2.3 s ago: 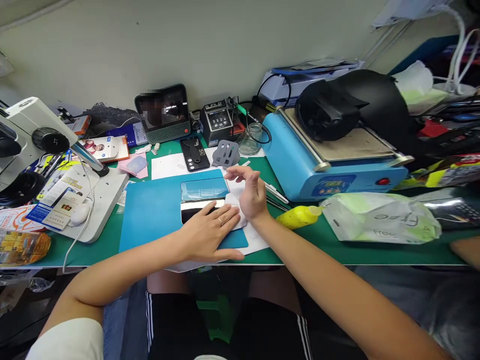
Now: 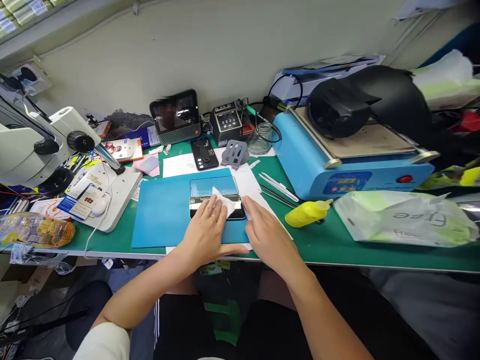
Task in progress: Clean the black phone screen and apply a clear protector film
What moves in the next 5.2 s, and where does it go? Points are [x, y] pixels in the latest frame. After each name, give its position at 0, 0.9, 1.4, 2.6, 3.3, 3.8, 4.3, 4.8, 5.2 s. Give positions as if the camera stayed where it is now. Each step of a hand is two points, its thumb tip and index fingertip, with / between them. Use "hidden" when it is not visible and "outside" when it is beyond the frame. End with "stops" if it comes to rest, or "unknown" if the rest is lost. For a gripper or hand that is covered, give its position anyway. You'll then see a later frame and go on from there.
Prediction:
white cleaning wipe: [222, 202] [208, 209] [204, 212] [197, 203] [206, 208] [226, 211] [229, 202] [228, 207] [223, 215]
left hand: [251, 253]/[229, 208] [209, 216]/[205, 219] [199, 210]/[199, 216] [226, 231]/[209, 198] [236, 242]/[220, 202] [251, 263]/[241, 211] [265, 243]/[244, 199] [268, 260]/[240, 206] [268, 263]/[238, 212]

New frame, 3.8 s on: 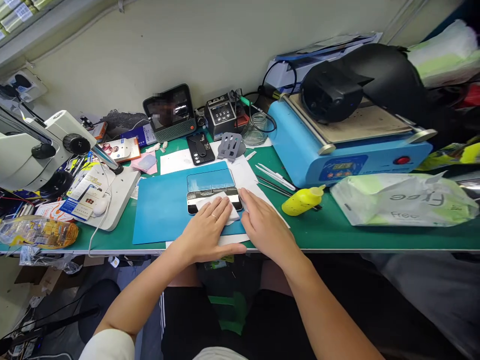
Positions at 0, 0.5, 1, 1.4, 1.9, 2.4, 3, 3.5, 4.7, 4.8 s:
white cleaning wipe: [222, 205] [225, 196] [224, 201] [220, 209] [214, 205] [210, 204] [214, 200] [193, 199] [190, 205] [190, 204]
left hand: [248, 254]/[236, 204] [261, 234]/[240, 192] [264, 250]/[236, 199] [264, 253]/[235, 205] [245, 235]/[225, 200] [244, 234]/[220, 199] [247, 235]/[223, 196] [235, 225]/[202, 193] [232, 234]/[198, 200] [231, 234]/[198, 201]

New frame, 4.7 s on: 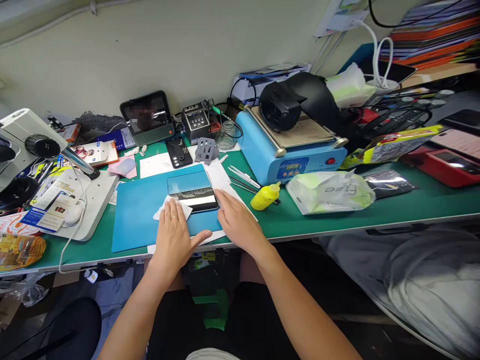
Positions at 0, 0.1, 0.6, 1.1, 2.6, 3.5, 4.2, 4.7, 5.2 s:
white cleaning wipe: [172, 208] [172, 208] [177, 207] [203, 200] [187, 209] [173, 207] [203, 196] [204, 205] [172, 208]
left hand: [211, 233]/[179, 203] [210, 234]/[179, 204] [214, 232]/[184, 203] [236, 236]/[213, 197] [231, 246]/[198, 206] [209, 233]/[182, 200] [243, 228]/[213, 191] [243, 247]/[216, 204] [205, 235]/[181, 202]

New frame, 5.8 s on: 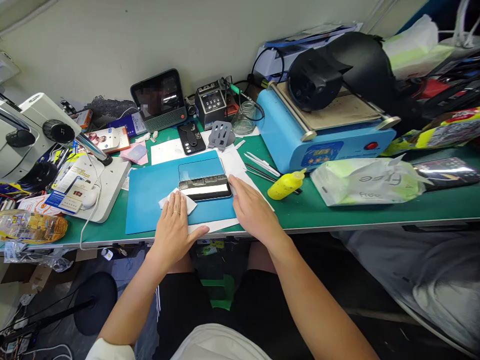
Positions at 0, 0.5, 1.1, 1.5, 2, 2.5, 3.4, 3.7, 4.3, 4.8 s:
white cleaning wipe: [177, 201] [178, 195] [176, 199] [180, 191] [193, 185] [215, 182] [181, 189] [208, 182] [210, 192] [180, 194]
left hand: [208, 226]/[185, 196] [202, 214]/[184, 191] [192, 209]/[181, 196] [197, 197]/[182, 190] [212, 192]/[194, 185] [239, 197]/[219, 182] [193, 196]/[186, 187] [231, 199]/[210, 182] [227, 214]/[218, 192] [194, 207]/[185, 191]

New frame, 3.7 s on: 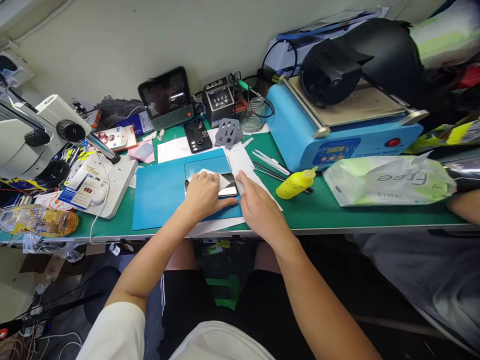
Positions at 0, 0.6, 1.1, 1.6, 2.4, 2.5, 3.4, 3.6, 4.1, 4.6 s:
white cleaning wipe: [214, 180] [216, 190] [185, 191] [187, 185] [208, 192] [197, 195] [189, 184] [222, 179] [215, 197] [191, 185]
left hand: [237, 197]/[216, 180] [233, 212]/[224, 190] [199, 205]/[191, 189] [201, 192]/[188, 180] [216, 206]/[214, 193] [206, 206]/[204, 195] [211, 192]/[195, 179] [235, 193]/[224, 181] [223, 207]/[217, 195] [197, 188]/[193, 186]

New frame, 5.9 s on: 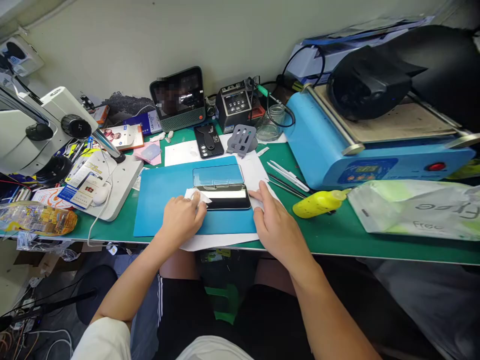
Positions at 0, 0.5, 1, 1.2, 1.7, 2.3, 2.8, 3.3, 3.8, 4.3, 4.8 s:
white cleaning wipe: [196, 197] [194, 198] [194, 202] [206, 201] [233, 201] [242, 191] [219, 189] [194, 203] [237, 200] [224, 188] [190, 197]
left hand: [202, 202]/[198, 195] [197, 200]/[196, 196] [202, 208]/[196, 201] [218, 211]/[210, 202] [258, 225]/[241, 200] [260, 206]/[249, 192] [232, 199]/[223, 185] [201, 216]/[196, 201] [254, 216]/[244, 199] [232, 198]/[231, 184] [199, 207]/[192, 196]
right hand: [257, 206]/[259, 177] [256, 206]/[255, 179] [257, 206]/[254, 179] [256, 206]/[254, 178] [259, 207]/[257, 178] [264, 205]/[260, 178] [258, 206]/[250, 181] [255, 208]/[247, 187] [264, 206]/[262, 177] [260, 206]/[250, 184] [257, 208]/[248, 187]

